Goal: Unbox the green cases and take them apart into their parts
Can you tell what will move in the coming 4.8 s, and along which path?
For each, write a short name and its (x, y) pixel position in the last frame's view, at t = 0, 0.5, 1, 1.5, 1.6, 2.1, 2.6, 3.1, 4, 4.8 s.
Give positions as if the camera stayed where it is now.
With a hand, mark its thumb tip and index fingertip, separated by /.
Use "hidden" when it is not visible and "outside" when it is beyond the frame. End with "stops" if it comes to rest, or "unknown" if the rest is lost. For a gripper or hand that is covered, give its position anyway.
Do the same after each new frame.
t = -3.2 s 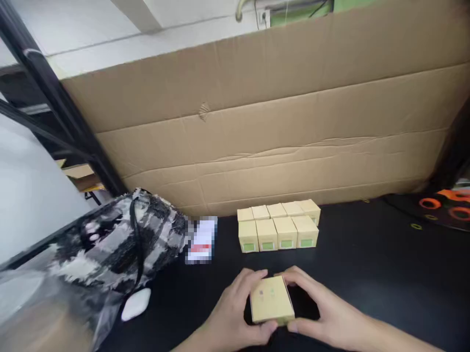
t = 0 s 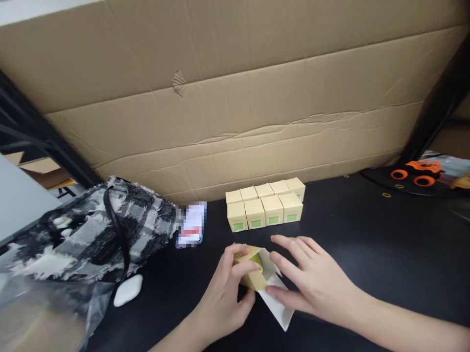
small yellow cardboard box: (256, 270) (266, 273) (237, 248) (247, 262) (251, 268) (266, 289) (343, 201) (342, 195) stops
small yellow cardboard box: (291, 207) (291, 207) (291, 207) (291, 207) (291, 207) (291, 207) (291, 207) (291, 208) (272, 264) (269, 268)
green case with clear base: (257, 261) (270, 269) (292, 255) (289, 253) (289, 253) (289, 253) (289, 253) (283, 257) (226, 244) (226, 244)
left hand: (245, 282)/(258, 267) (251, 289)/(263, 291) (237, 252)/(219, 224) (249, 261)/(242, 255) (247, 258)/(249, 255) (246, 253)/(234, 246) (259, 266)/(254, 255) (288, 268)/(281, 238) (270, 284)/(267, 246) (265, 285)/(280, 276)
right hand: (269, 285)/(267, 259) (276, 271)/(277, 276) (291, 245)/(295, 251) (276, 295)/(262, 286) (278, 295)/(274, 292) (291, 299)/(276, 294) (373, 207)/(351, 206) (291, 212)/(282, 196) (285, 274)/(278, 252) (281, 270)/(280, 270)

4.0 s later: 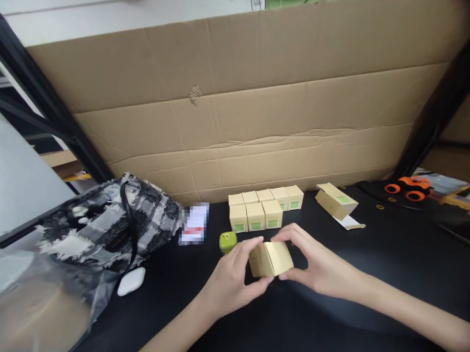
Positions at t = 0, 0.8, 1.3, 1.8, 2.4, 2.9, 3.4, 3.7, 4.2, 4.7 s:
small yellow cardboard box: (270, 259) (268, 262) (253, 253) (251, 226) (261, 239) (260, 240) (260, 248) (264, 268) (369, 176) (361, 198)
green case with clear base: hidden hidden (290, 224) (283, 251) hidden hidden (286, 244) stops
left hand: (267, 277)/(266, 242) (263, 278)/(277, 269) (247, 269)/(245, 229) (246, 226)/(234, 222) (258, 239)/(253, 238) (259, 240)/(254, 236) (257, 239)/(256, 237) (264, 246)/(245, 236) (259, 242)/(253, 234) (262, 250)/(256, 239)
right hand: (282, 270)/(276, 248) (278, 264)/(277, 266) (297, 213)/(296, 220) (287, 250)/(279, 233) (295, 263)/(280, 262) (296, 266)/(282, 271) unknown

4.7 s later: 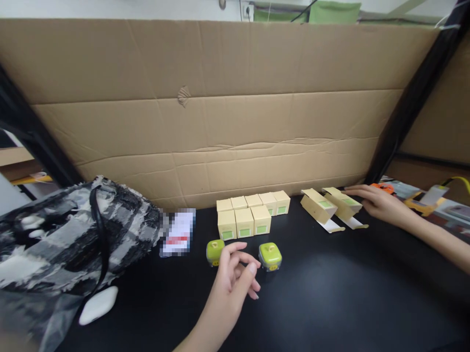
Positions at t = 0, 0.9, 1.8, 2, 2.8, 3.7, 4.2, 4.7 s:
small yellow cardboard box: (261, 220) (283, 233) (266, 281) (264, 278) (270, 275) (252, 251) (250, 255) (253, 262)
green case with clear base: (270, 256) (236, 248) stops
green case with clear base: hidden hidden hidden hidden (273, 270) (285, 256) stops
left hand: (253, 261)/(246, 249) (236, 255)/(240, 227) (257, 295)/(264, 265) (255, 293)/(260, 256) (258, 288)/(267, 277) (247, 263)/(228, 249) (251, 256)/(239, 250) (249, 257)/(244, 252)
right hand: (349, 199)/(338, 198) (284, 236)/(279, 222) (276, 292)/(264, 263) (278, 288)/(270, 270) (281, 283)/(271, 276) (288, 237)/(288, 242) (286, 287)/(267, 281) (288, 292)/(279, 296)

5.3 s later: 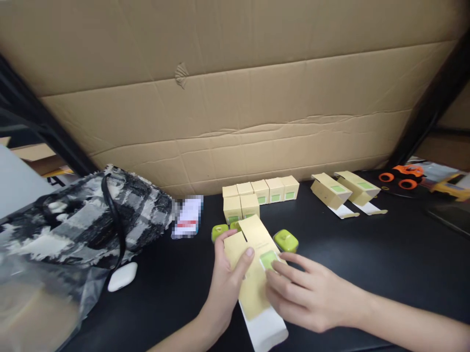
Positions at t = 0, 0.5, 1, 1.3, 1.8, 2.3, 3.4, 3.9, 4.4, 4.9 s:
small yellow cardboard box: (255, 274) (367, 165) (356, 177) (351, 185) stops
small yellow cardboard box: (250, 205) (250, 205) (250, 205) (250, 205) (250, 205) (245, 207) (259, 272) (258, 269) (273, 281) (260, 261)
green case with clear base: (286, 242) (286, 242) (286, 242) (286, 242) (256, 234) (250, 226) stops
green case with clear base: hidden hidden hidden hidden hidden hidden hidden (258, 263) (268, 274) (281, 215)
left hand: (252, 246)/(235, 234) (249, 242)/(241, 229) (256, 251)/(257, 244) (262, 262)/(266, 258) (272, 298)/(280, 302) (271, 303)/(277, 305) (266, 292)/(265, 247) (259, 285)/(253, 267) (268, 294)/(270, 290) (267, 284)/(256, 256)
right hand: (278, 303)/(265, 296) (385, 178)/(366, 172) (370, 179)/(352, 175) (371, 172)/(348, 167) (268, 243)/(259, 226) (254, 204)/(248, 200) (281, 282)/(264, 258) (285, 269)/(278, 269) (275, 273)/(271, 271) (291, 208)/(290, 208)

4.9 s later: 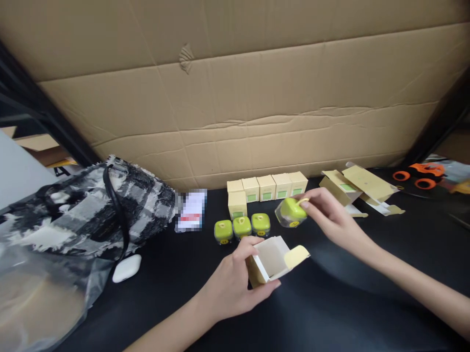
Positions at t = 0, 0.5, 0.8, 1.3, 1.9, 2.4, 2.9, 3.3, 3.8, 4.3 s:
small yellow cardboard box: (270, 261) (274, 264) (259, 243) (256, 243) (259, 250) (256, 247) (263, 269) (322, 180) (335, 188) (324, 194)
green case with clear base: (291, 212) (278, 225) stops
left hand: (274, 283)/(265, 255) (273, 285)/(259, 250) (262, 249)/(237, 236) (260, 246)/(265, 239) (252, 241)/(269, 245) (251, 242)/(256, 241) (270, 251)/(265, 243) (260, 251)/(274, 257) (280, 271)/(283, 285) (283, 273)/(281, 287)
right hand: (303, 205)/(301, 205) (287, 219)/(283, 208) (290, 294)/(278, 285) (300, 285)/(277, 277) (302, 326)/(305, 330) (310, 275)/(280, 265) (286, 318)/(268, 320) (345, 192)/(321, 188) (349, 198)/(321, 187) (272, 201)/(261, 196)

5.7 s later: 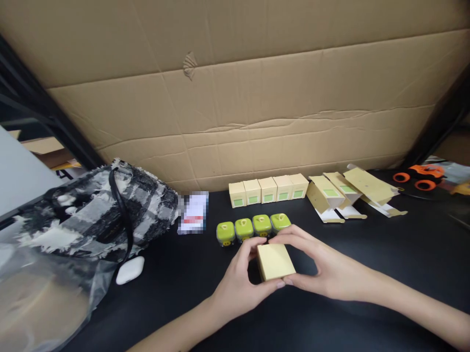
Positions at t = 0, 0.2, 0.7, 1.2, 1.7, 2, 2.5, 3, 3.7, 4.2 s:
small yellow cardboard box: (275, 263) (275, 265) (275, 266) (280, 279) (275, 273) (271, 264) (241, 230) (257, 242) (273, 266) (334, 169)
green case with clear base: hidden hidden (269, 262) (278, 269) (277, 261) (300, 243) (283, 276) (285, 285) (283, 280) (283, 277)
left hand: (285, 282)/(268, 244) (284, 285)/(263, 238) (279, 283)/(258, 254) (283, 305)/(265, 256) (264, 279)/(268, 249) (265, 279)/(259, 244) (245, 235)/(230, 226) (262, 238)/(253, 228) (255, 240)/(242, 228) (293, 310)/(287, 260)
right hand: (289, 277)/(270, 248) (288, 279)/(273, 250) (291, 259)/(280, 257) (285, 278)/(300, 273) (287, 262)/(283, 266) (314, 223)/(307, 229) (286, 266)/(283, 269) (302, 271)/(280, 261) (304, 314)/(270, 292) (348, 179)/(330, 173)

